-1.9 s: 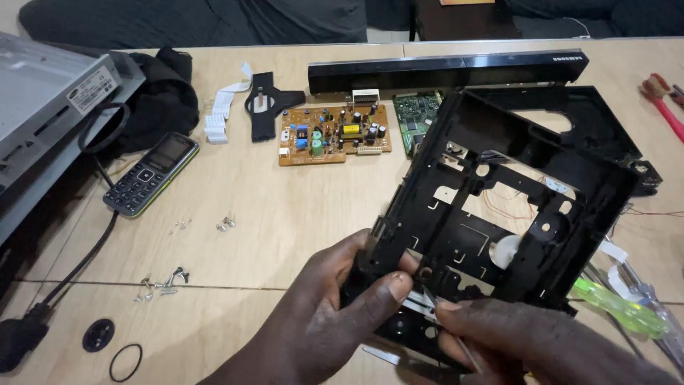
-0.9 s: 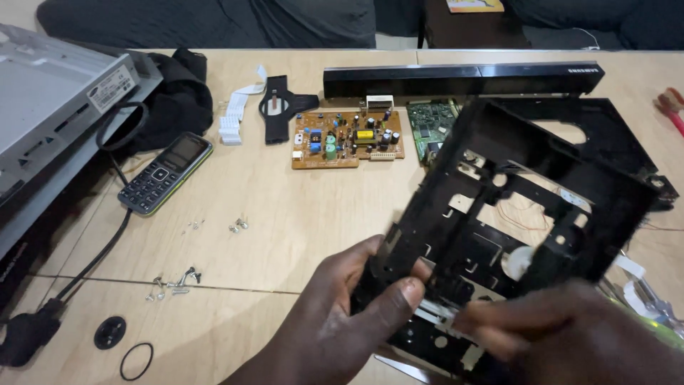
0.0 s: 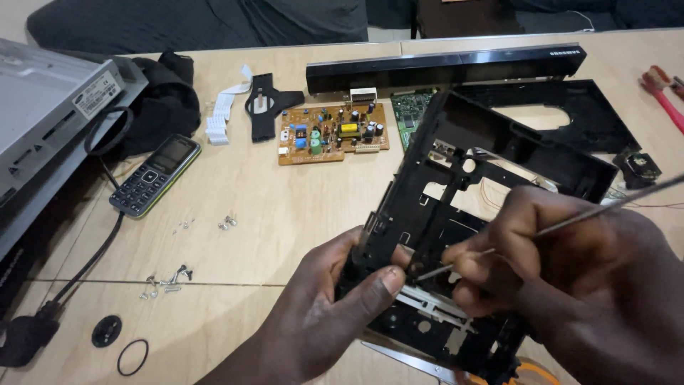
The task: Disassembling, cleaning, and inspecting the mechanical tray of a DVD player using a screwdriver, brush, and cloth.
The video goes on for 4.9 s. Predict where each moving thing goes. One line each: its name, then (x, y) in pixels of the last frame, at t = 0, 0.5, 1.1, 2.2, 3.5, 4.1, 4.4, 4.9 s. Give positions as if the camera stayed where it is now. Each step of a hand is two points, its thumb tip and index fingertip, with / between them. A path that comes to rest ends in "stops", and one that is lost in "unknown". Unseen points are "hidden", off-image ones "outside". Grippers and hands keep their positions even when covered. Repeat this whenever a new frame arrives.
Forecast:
black plastic DVD tray mechanism frame: (472, 225) (465, 235) (472, 228) (469, 224) (471, 231) (457, 221) stops
thin metal screwdriver shaft: (550, 229) (517, 197) hidden (629, 301) (592, 243) (546, 368) (516, 353) (526, 361)
right hand: (468, 252)/(524, 288) (460, 250)/(502, 257) (449, 349)/(442, 333) (606, 320)/(638, 302) (537, 284)/(536, 300) outside/(508, 331) (515, 369)/(497, 330) outside/(502, 334)

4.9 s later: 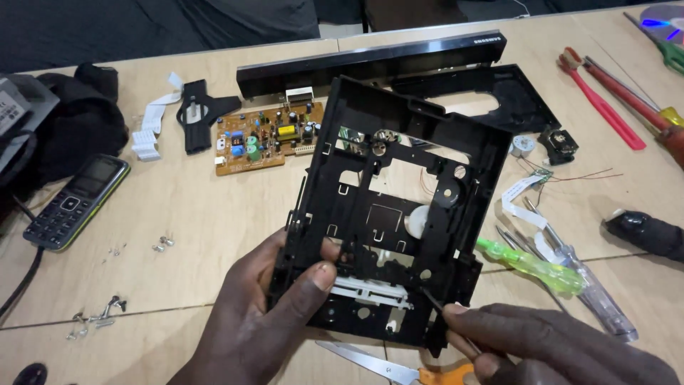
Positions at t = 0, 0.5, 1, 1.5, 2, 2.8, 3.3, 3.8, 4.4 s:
black plastic DVD tray mechanism frame: (390, 212) (389, 209) (390, 210) (395, 212) (392, 212) (388, 217) (393, 208) (357, 218) (353, 208)
thin metal screwdriver shaft: (468, 340) (461, 342) (459, 315) (460, 343) (459, 345) (448, 339) (457, 339) (458, 313) (457, 297)
left hand: (328, 264)/(341, 253) (326, 261)/(340, 252) (327, 265)/(340, 250) (327, 270)/(341, 259) (327, 269)/(340, 257) (325, 265)/(339, 254) (327, 262)/(342, 244) (313, 280)/(246, 200) (399, 281)/(368, 249)
right hand: (484, 372)/(445, 317) outside/(449, 310) (484, 340)/(486, 343) outside/(447, 318) outside/(448, 314) outside/(435, 314) (468, 374)/(439, 299) (454, 373)/(489, 364) (465, 319)/(468, 327)

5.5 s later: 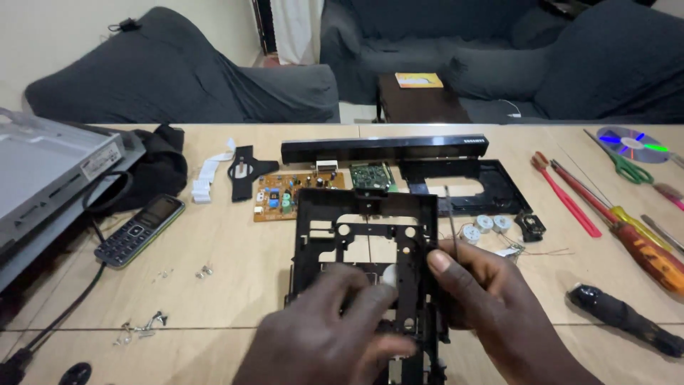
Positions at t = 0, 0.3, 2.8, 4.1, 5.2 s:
black plastic DVD tray mechanism frame: (367, 283) (363, 281) (409, 268) hidden (382, 306)
thin metal screwdriver shaft: (453, 241) (459, 242) (506, 250) (455, 280) hidden
left hand: (406, 334)/(386, 299) (314, 236)/(325, 217) (301, 264)/(342, 237) unknown
right hand: (433, 255)/(412, 267) (434, 245)/(411, 251) (463, 274)/(445, 249) (421, 304)/(399, 290) unknown

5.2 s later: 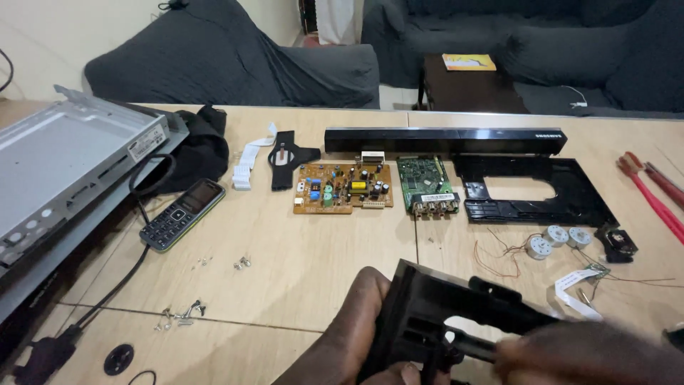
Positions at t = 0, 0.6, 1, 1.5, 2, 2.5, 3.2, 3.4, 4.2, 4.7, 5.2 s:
black plastic DVD tray mechanism frame: (454, 342) (447, 359) (458, 364) (414, 325) (395, 300) (409, 227) (378, 228) (375, 233) (416, 281) (415, 285) (427, 283)
thin metal screwdriver shaft: hidden hidden hidden hidden (615, 373) (598, 349) (540, 299) (538, 302) (527, 317) (521, 348) (538, 341)
left hand: (404, 321)/(416, 299) (408, 368)/(419, 332) (412, 371)/(403, 339) (459, 361)/(481, 373) (443, 369)/(441, 349) (368, 384)/(352, 373) (378, 311)/(376, 276) (379, 307)/(376, 278) (383, 316)/(391, 303) (390, 316)/(416, 307) (391, 326)/(401, 303)

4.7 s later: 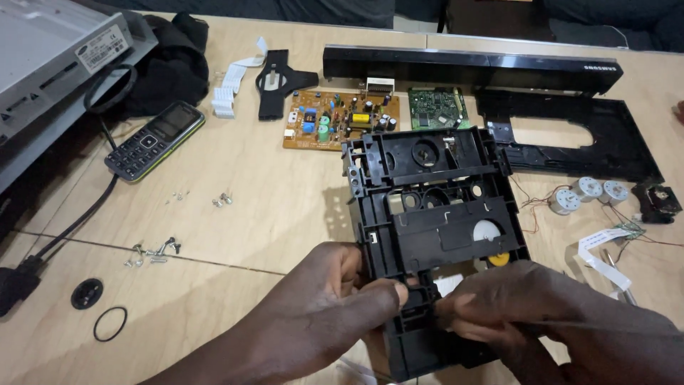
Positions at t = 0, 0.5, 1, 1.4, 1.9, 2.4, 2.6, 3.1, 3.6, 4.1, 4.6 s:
black plastic DVD tray mechanism frame: (436, 244) (450, 241) (454, 245) (457, 242) (455, 239) (460, 243) (460, 247) (464, 244) (459, 246) (453, 244) (449, 238)
thin metal screwdriver shaft: (561, 325) (579, 317) (594, 309) (591, 319) (585, 333) (576, 312) (573, 304) (569, 326) (563, 351) (574, 305) (605, 317)
left hand: (405, 279)/(433, 268) (404, 288)/(414, 261) (411, 290)/(413, 291) (420, 292)/(444, 288) (411, 294)/(407, 284) (413, 297)/(356, 292) (422, 300)/(397, 294) (419, 303)/(385, 296) (434, 306)/(445, 291) (431, 299)/(445, 290) (417, 297)/(428, 277)
right hand: (470, 325)/(446, 306) (454, 367)/(425, 337) (469, 302)/(483, 318) (447, 325)/(482, 361) (474, 330)/(465, 334) (464, 338)/(458, 333) (469, 325)/(467, 324) (477, 332)/(463, 342) (468, 332)/(476, 359) (487, 323)/(470, 328) (484, 325)/(479, 322)

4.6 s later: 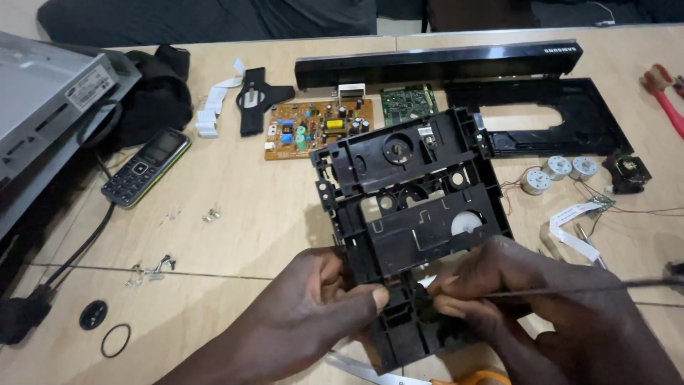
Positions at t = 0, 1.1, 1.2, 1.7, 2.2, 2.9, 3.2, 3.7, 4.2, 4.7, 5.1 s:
black plastic DVD tray mechanism frame: (415, 230) (406, 215) (402, 204) (489, 147) (417, 187) (419, 192) (422, 194) (422, 199) (413, 204) (416, 199) (424, 201)
thin metal screwdriver shaft: (556, 290) (622, 204) (620, 208) (587, 199) (573, 229) (610, 246) (597, 262) (585, 292) (572, 312) (565, 342) (574, 338)
left hand: (385, 288)/(401, 269) (362, 274)/(381, 245) (358, 267)/(373, 234) outside/(387, 166) (406, 269)/(407, 200) (400, 262)/(398, 209) (404, 260)/(405, 204) (408, 260)/(414, 212) (404, 261)/(406, 217) (409, 263)/(405, 211) (415, 260)/(412, 216)
right hand: (448, 309)/(446, 306) (528, 249)/(535, 258) (520, 254)/(540, 268) (522, 224)/(530, 231) (485, 259)/(492, 265) (494, 281)/(492, 286) (495, 294)/(497, 298) (502, 294)/(493, 311) (505, 300)/(483, 319) (539, 370)/(504, 341) (527, 325)/(500, 337)

